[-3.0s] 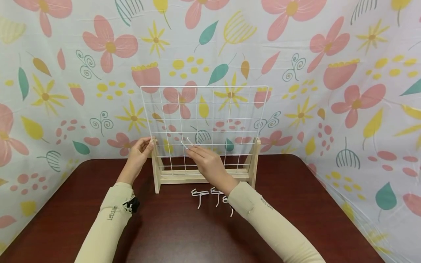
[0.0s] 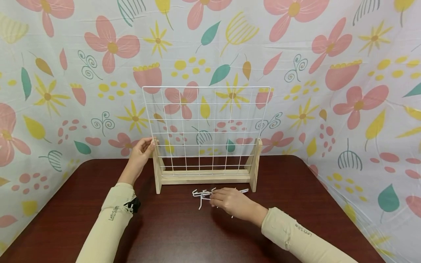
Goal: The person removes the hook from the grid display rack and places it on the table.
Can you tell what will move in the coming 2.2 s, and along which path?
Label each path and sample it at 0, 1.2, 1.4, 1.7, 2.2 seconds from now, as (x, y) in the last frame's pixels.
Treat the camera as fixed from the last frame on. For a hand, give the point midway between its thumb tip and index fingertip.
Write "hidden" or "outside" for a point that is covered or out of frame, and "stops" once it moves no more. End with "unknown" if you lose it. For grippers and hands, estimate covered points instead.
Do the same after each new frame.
white metal display hook: (208, 196) (207, 202) stops
right hand: (220, 202) (216, 216) (216, 219) stops

